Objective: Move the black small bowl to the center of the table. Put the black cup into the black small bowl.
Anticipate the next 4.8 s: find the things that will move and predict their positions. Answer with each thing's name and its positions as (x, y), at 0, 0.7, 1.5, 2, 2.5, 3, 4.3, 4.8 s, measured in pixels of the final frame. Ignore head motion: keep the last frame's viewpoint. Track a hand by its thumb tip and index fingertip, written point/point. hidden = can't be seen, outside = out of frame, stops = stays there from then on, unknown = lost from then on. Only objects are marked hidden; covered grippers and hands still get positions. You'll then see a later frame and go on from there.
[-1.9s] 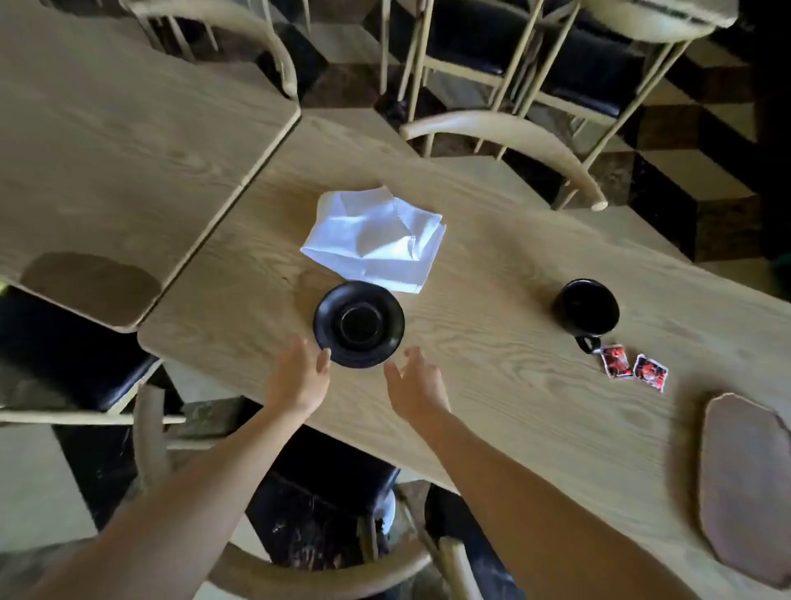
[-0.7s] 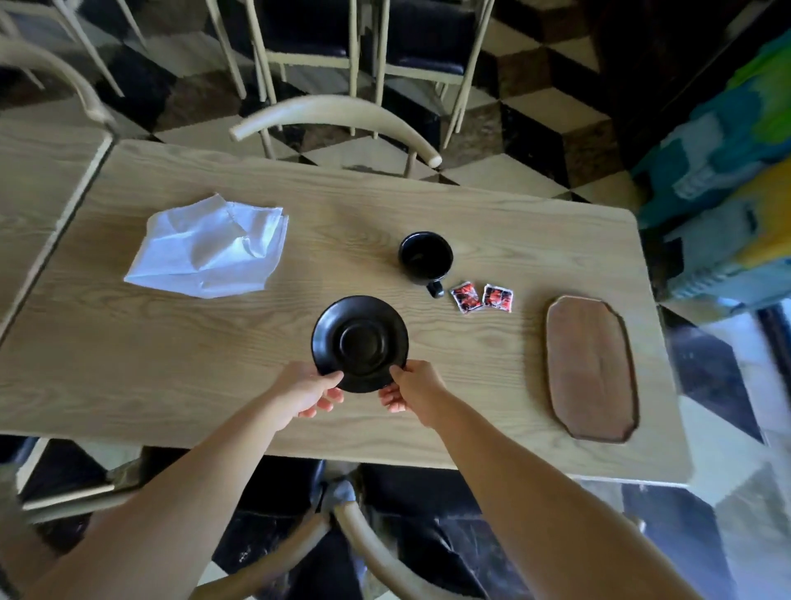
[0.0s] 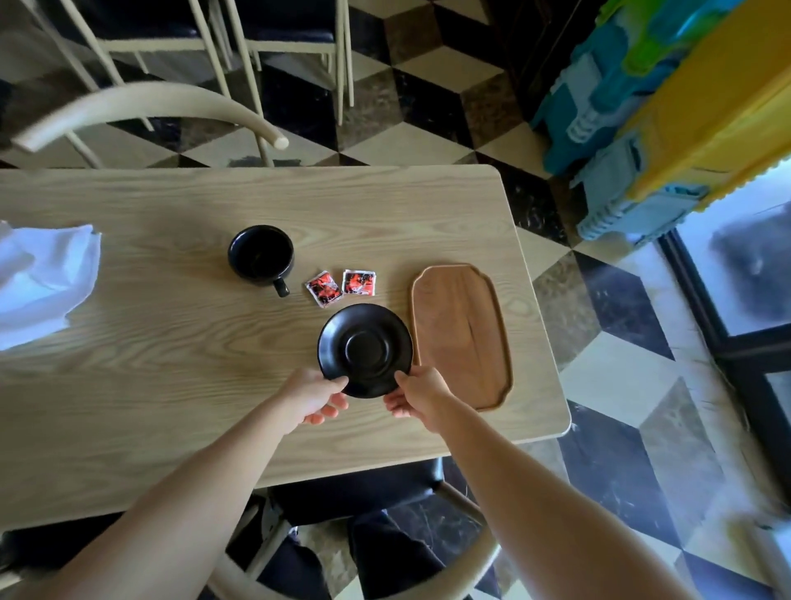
black cup: (261, 255) (261, 255) (261, 255) (262, 254) (291, 267) (354, 279) (368, 349) (368, 349)
left hand: (346, 383)/(344, 394) (349, 377)/(347, 394) (253, 313)/(239, 294) (267, 289)/(246, 252) (291, 300)/(276, 256) (348, 316)/(341, 261) (352, 379)/(346, 327) (354, 374)/(347, 326)
right hand: (397, 376)/(390, 382) (400, 374)/(397, 385) (332, 290)/(326, 287) (287, 278)/(281, 243) (306, 298)/(312, 261) (364, 316)/(377, 273) (378, 383)/(388, 340) (380, 381)/(390, 335)

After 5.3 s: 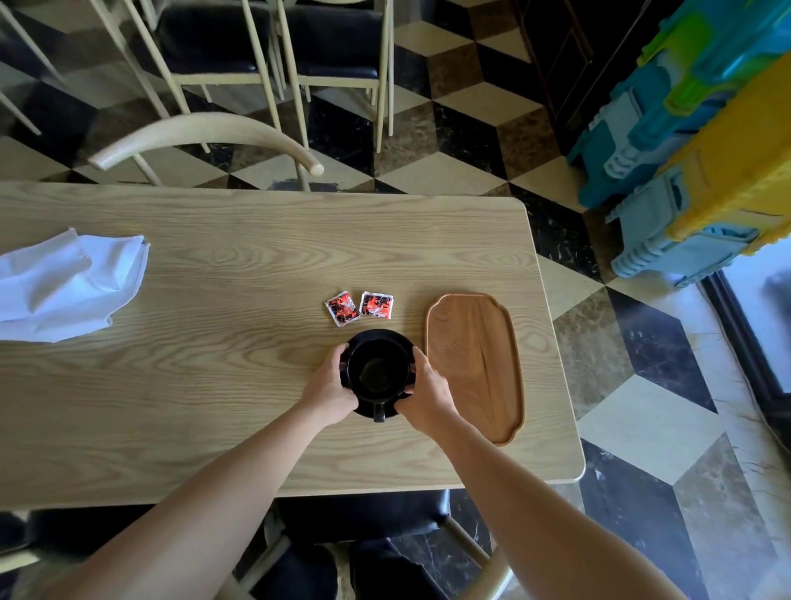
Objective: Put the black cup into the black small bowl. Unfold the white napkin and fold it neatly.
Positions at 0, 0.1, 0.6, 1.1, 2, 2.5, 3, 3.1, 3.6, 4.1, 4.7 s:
white cloth napkin: (68, 286) (68, 286) (68, 286) (68, 286) (64, 298) (35, 368) outside outside outside outside (147, 496)
left hand: (355, 399)/(353, 344) (350, 396)/(348, 343) (293, 339)/(284, 318) (82, 329)/(84, 333) (64, 304)/(95, 277) outside outside outside outside outside outside
right hand: (402, 401)/(412, 346) (417, 393)/(418, 346) (345, 350)/(340, 332) (136, 330)/(144, 312) (85, 305)/(89, 304) outside/(24, 294) (6, 249)/(11, 268) (14, 214)/(5, 241) outside (142, 182)/(104, 169) (280, 512)/(261, 506)

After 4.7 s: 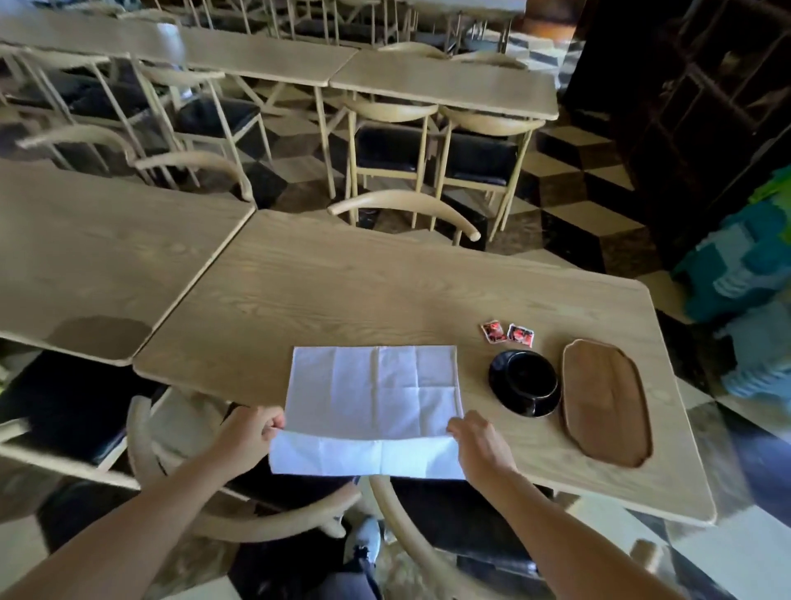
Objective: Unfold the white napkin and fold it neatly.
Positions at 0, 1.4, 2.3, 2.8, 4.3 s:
white cloth napkin: (372, 408) (360, 375) (359, 370) (363, 372) (366, 324)
left hand: (262, 433)/(273, 436) (285, 369)/(285, 364) (276, 358)/(284, 354) (285, 356)/(291, 353) (297, 357)/(288, 349)
right hand: (469, 439)/(453, 434) (443, 355)/(439, 352) (453, 355)/(444, 349) (451, 356)/(446, 349) (430, 366)/(449, 368)

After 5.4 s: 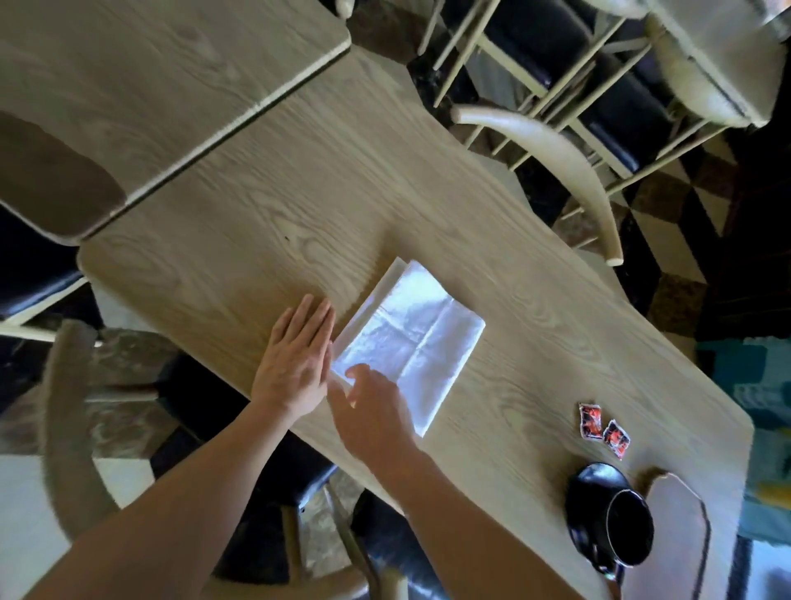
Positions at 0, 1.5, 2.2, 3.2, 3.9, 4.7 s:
white cloth napkin: (408, 343) (403, 342) (407, 339) (391, 344) (454, 395) (430, 384)
left hand: (323, 342)/(324, 312) (353, 335)/(338, 329) (377, 334)/(373, 298) (393, 290)/(419, 269) (427, 363)/(442, 362) (421, 383)/(437, 344)
right hand: (331, 377)/(347, 374) (413, 432)/(422, 409) (414, 380)/(426, 350) (459, 336)/(468, 317) (517, 407)/(505, 389) (441, 380)/(456, 351)

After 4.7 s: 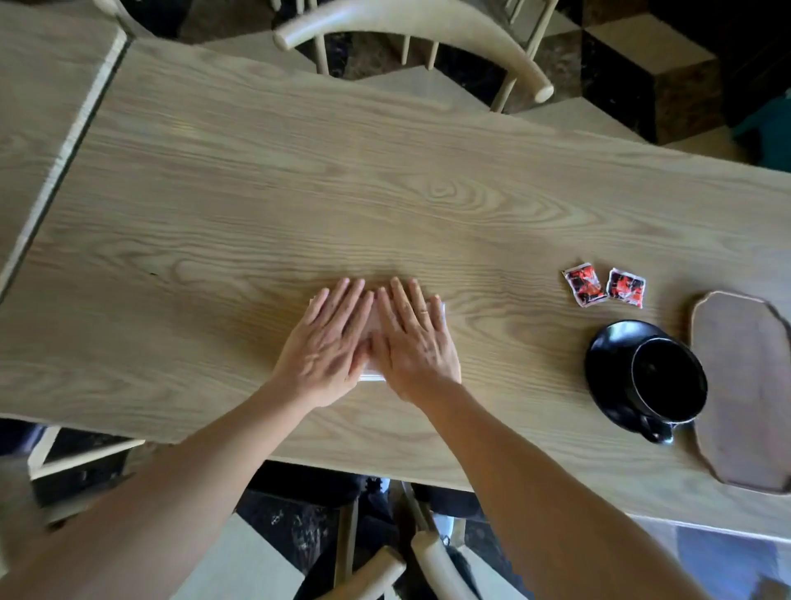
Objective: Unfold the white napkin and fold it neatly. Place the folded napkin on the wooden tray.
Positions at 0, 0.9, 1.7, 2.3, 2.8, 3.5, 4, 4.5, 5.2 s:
white cloth napkin: (373, 340) (378, 338) (399, 388) (493, 393) (510, 363) (628, 426) (677, 433) outside (767, 343)
left hand: (363, 344)/(361, 295) (346, 335)/(334, 290) (366, 350)/(342, 368) (495, 349)/(509, 357) (475, 332)/(477, 326) (614, 325)/(558, 346) (654, 327)/(609, 366) outside/(773, 379) (741, 335)/(712, 316)
right hand: (377, 331)/(387, 292) (404, 336)/(425, 295) (449, 344)/(463, 356) (499, 358)/(491, 360) (582, 369)/(559, 355) (719, 394)/(690, 422) outside/(729, 433) outside outside/(790, 333)

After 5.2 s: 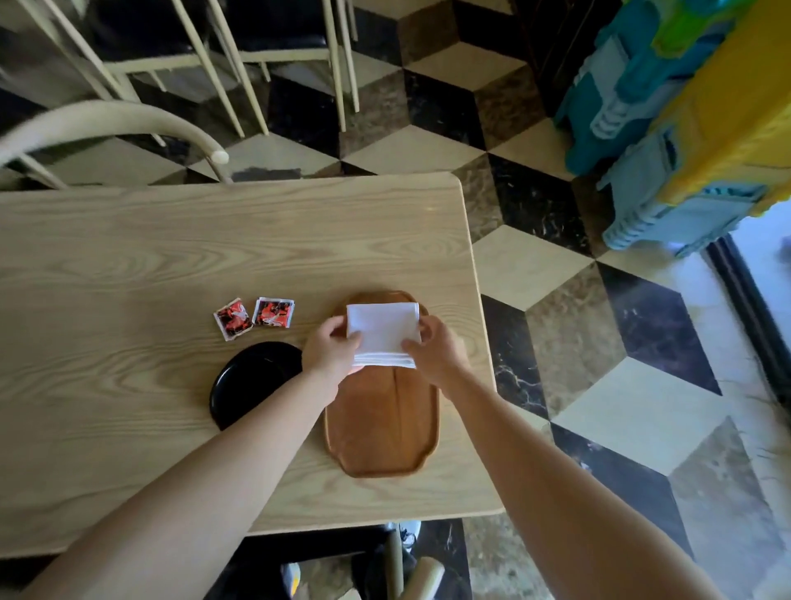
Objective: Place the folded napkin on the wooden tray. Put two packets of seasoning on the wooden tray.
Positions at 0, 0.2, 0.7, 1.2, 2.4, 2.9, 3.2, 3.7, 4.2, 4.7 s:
red seasoning packet: (232, 319) (232, 319) (232, 319) (232, 319) (217, 322) (260, 424) (331, 459) (359, 467) (324, 446) (343, 466)
red seasoning packet: (273, 313) (273, 313) (273, 313) (273, 313) (222, 305) (287, 391) (354, 452) (376, 443) (367, 435) (362, 452)
left hand: (361, 332)/(350, 320) (358, 328)/(349, 318) (361, 328)/(335, 327) (215, 302)/(209, 305) (222, 328)/(213, 314) (265, 429)/(277, 416) (344, 469)/(353, 446) (356, 457)/(355, 436) (330, 458)/(335, 429) (339, 438)/(348, 445)
right hand: (405, 341)/(413, 318) (406, 340)/(412, 334) (408, 333)/(417, 326) (282, 291)/(285, 277) (225, 309)/(227, 307) (265, 422)/(285, 388) (350, 475)/(353, 448) (379, 456)/(380, 437) (372, 438)/(371, 431) (362, 461)/(369, 450)

